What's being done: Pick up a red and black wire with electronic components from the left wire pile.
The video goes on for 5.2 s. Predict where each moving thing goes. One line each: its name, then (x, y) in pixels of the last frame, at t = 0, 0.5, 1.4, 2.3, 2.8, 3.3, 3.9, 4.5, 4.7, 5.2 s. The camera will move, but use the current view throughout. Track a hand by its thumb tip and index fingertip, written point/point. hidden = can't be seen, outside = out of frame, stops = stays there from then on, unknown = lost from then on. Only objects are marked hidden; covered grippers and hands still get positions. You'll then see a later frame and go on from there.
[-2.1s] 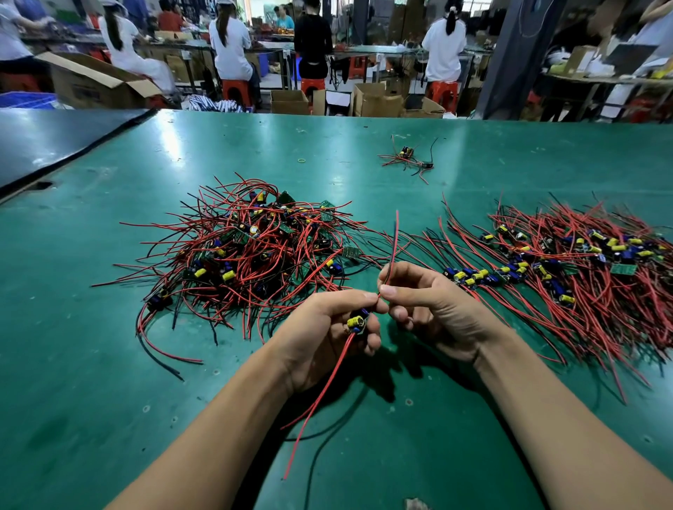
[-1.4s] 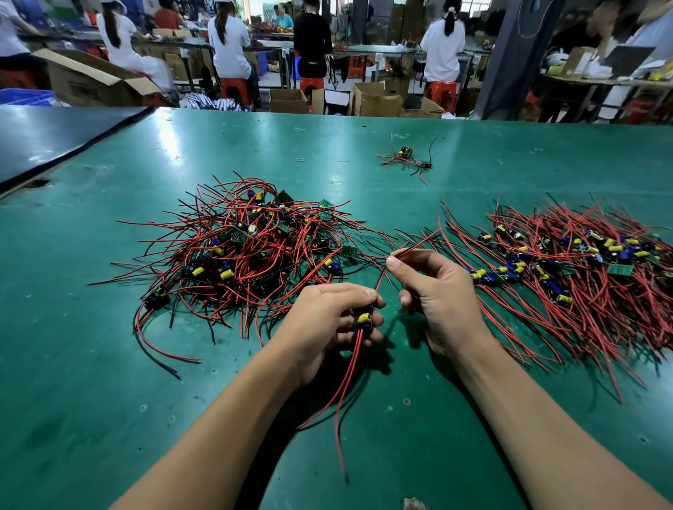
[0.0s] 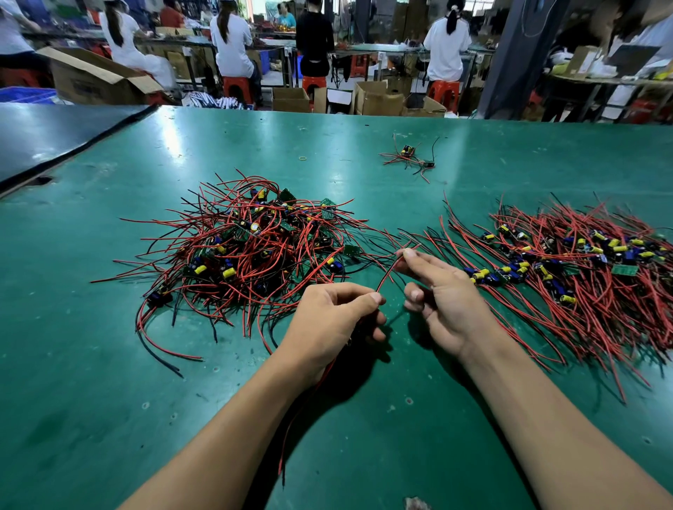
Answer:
red and black wire with small circuit board: (360, 331) (362, 334) (368, 356) (363, 274) (372, 323) (380, 330) (363, 333) (358, 340) (362, 343) (365, 355)
left hand: (378, 298)/(383, 304) (379, 304)/(381, 312) (385, 326)/(395, 319) (356, 265)/(369, 275) (384, 308)/(382, 297) (390, 311)/(393, 311) (378, 301)/(384, 304) (384, 309)/(382, 313) (389, 313)/(387, 318) (386, 306)/(390, 309)
right hand: (399, 254)/(399, 255) (388, 275)/(395, 273) (405, 251)/(401, 253) (388, 268)/(386, 283) (378, 279)/(387, 288) (379, 278)/(381, 277) (380, 279)/(372, 276) (396, 260)/(406, 252) (412, 249)/(416, 251) (387, 270)/(380, 268)

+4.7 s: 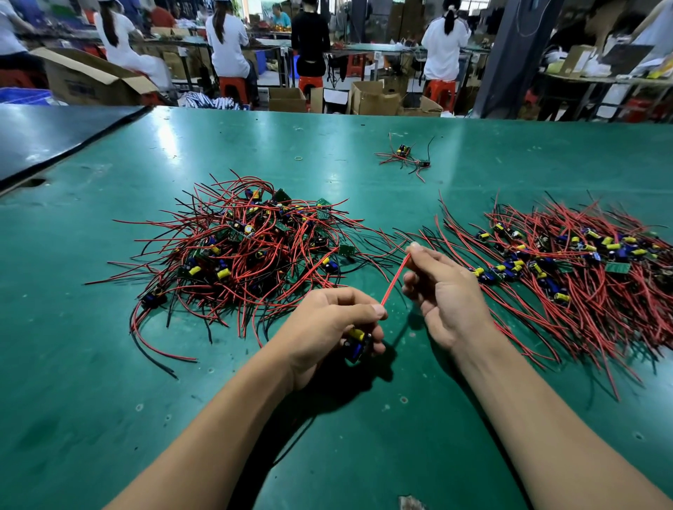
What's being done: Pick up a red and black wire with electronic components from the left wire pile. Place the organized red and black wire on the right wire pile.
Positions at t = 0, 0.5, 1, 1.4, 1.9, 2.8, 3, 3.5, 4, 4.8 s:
red and black wire with small circuit board: (356, 343) (360, 355) (353, 365) (353, 363) (351, 335) (427, 262) (436, 275) (451, 272) stops
red and black wire with small circuit board: (346, 250) (346, 250) (346, 250) (346, 250) (346, 250) (346, 250) (346, 250) (362, 269) (364, 235) (352, 292)
left hand: (383, 313)/(381, 317) (380, 306)/(384, 308) (379, 314)/(379, 317) (378, 312)/(378, 317) (346, 258)/(363, 278) (325, 275)/(331, 261) (330, 284)/(333, 257) (338, 289)/(337, 273) (356, 282)/(362, 273) (359, 269)/(383, 286)
right hand: (406, 249)/(410, 250) (381, 270)/(374, 268) (382, 283)/(379, 281) (393, 263)/(387, 263) (412, 236)/(384, 259) (418, 263)/(420, 250) (407, 269)/(409, 255) (396, 284)/(393, 284) (392, 244)/(382, 266) (407, 250)/(391, 242)

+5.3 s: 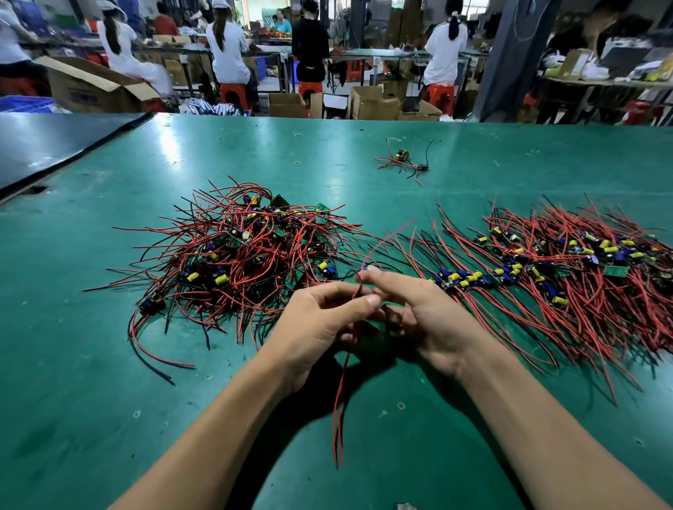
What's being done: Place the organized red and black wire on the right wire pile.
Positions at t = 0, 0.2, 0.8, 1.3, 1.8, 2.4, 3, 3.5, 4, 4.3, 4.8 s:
red and black wire with small circuit board: (355, 319) (361, 329) (362, 319) (366, 323) (367, 320) (367, 324) (364, 335) (360, 337) (365, 342) (359, 339) (355, 351)
left hand: (379, 305)/(381, 302) (383, 313)/(388, 313) (364, 308)/(376, 306) (372, 312)/(382, 310) (367, 305)/(375, 307) (371, 309)/(366, 311) (373, 320)/(377, 328) (380, 310)/(386, 314) (366, 305)/(372, 305) (368, 309)/(376, 311) (373, 317)/(373, 316)
right hand: (363, 276)/(351, 284) (360, 286)/(355, 292) (367, 285)/(356, 287) (376, 285)/(367, 269) (379, 272)/(384, 247) (375, 271)/(371, 262) (371, 284)/(375, 294) (391, 252)/(387, 277) (365, 282)/(365, 294) (367, 281)/(360, 284) (382, 276)/(376, 280)

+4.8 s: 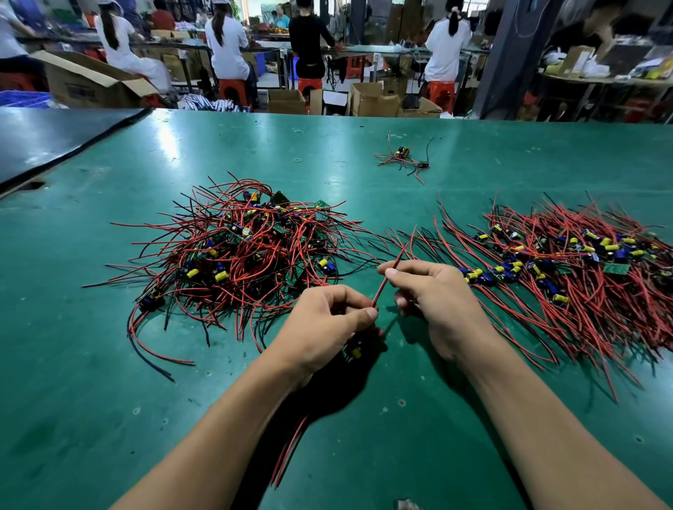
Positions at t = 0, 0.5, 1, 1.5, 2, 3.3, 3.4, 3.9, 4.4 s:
red and black wire with small circuit board: (355, 348) (359, 348) (358, 349) (360, 351) (342, 303) (371, 321) (366, 325) (368, 347) (374, 347)
left hand: (374, 314)/(374, 312) (372, 310)/(372, 314) (375, 311)/(373, 316) (379, 313)/(378, 318) (338, 265)/(338, 266) (376, 298)/(367, 297) (378, 306)/(371, 303) (385, 332)/(382, 332) (388, 330)/(387, 330)
right hand: (382, 273)/(376, 276) (390, 258)/(389, 259) (383, 265)/(386, 273) (404, 251)/(407, 260) (362, 293)/(361, 293) (367, 278)/(378, 294) (364, 283)/(372, 295) (381, 264)/(390, 271) (409, 245)/(412, 269)

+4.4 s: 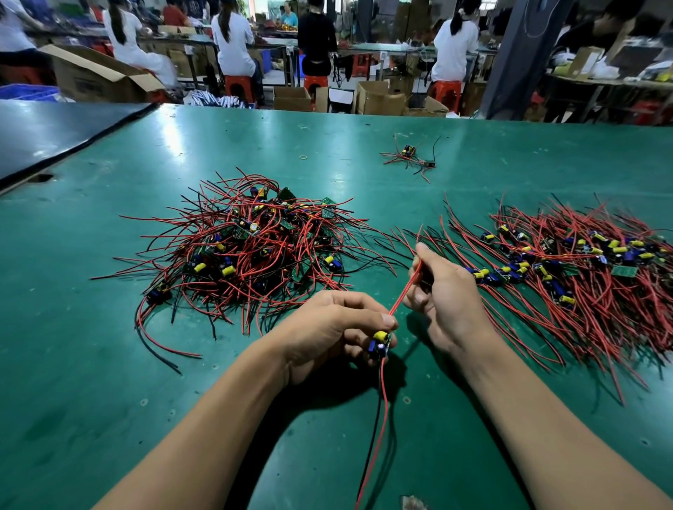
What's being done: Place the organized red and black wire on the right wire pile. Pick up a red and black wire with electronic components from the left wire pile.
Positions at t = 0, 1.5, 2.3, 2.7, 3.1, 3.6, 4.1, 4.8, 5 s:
red and black wire with small circuit board: (380, 344) hidden (442, 277) stops
red and black wire with small circuit board: (333, 262) (333, 262) (343, 276) (349, 307) (351, 293) (399, 302) (383, 284) (414, 245) (457, 229)
left hand: (395, 327)/(393, 327) (348, 284)/(334, 279) (348, 287)/(345, 301) (353, 289)/(352, 302) (327, 286)/(329, 286) (383, 306)/(385, 319) (378, 306)/(379, 289) (361, 272)/(367, 280) (348, 264)/(360, 286)
right hand: (417, 242)/(419, 267) (396, 289)/(403, 285) (369, 296)/(372, 272) (353, 302)/(347, 281) (358, 302)/(351, 282) (376, 268)/(378, 258) (398, 255)/(407, 262) (426, 236)/(419, 233) (460, 221)/(449, 229)

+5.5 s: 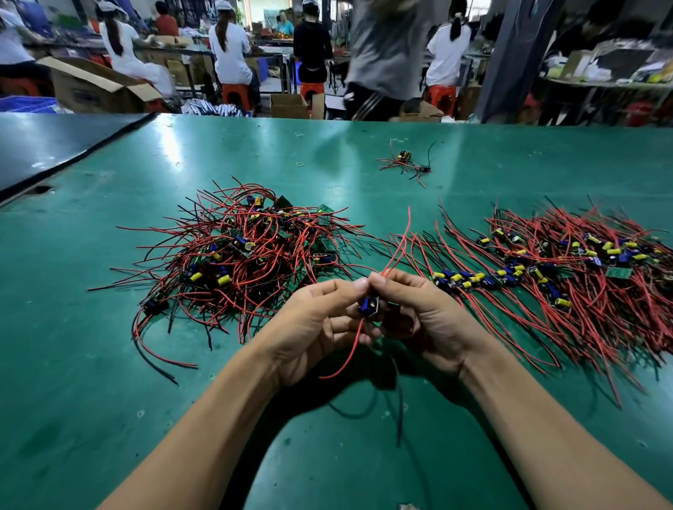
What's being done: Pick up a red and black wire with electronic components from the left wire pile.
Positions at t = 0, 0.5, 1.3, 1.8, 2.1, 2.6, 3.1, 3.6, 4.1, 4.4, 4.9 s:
red and black wire with small circuit board: (369, 304) (360, 330) (355, 337) (360, 343) (359, 346) (353, 348) (354, 348) (352, 347) (353, 350) (350, 334) (337, 297)
left hand: (370, 288)/(377, 296) (377, 310)/(382, 320) (377, 309)/(379, 320) (377, 315)/(383, 319) (379, 305)/(384, 315) (378, 313)/(376, 323) (383, 316)/(380, 325) (373, 312)/(369, 323) (380, 317)/(378, 328) (357, 276)/(370, 292) (337, 282)/(330, 253)
right hand: (367, 280)/(371, 287) (374, 274)/(389, 292) (370, 268)/(379, 286) (399, 246)/(387, 280) (370, 265)/(368, 287) (377, 267)/(385, 283) (414, 251)/(401, 275) (359, 277)/(354, 300) (392, 253)/(386, 283) (412, 239)/(381, 275) (332, 338)/(354, 330)

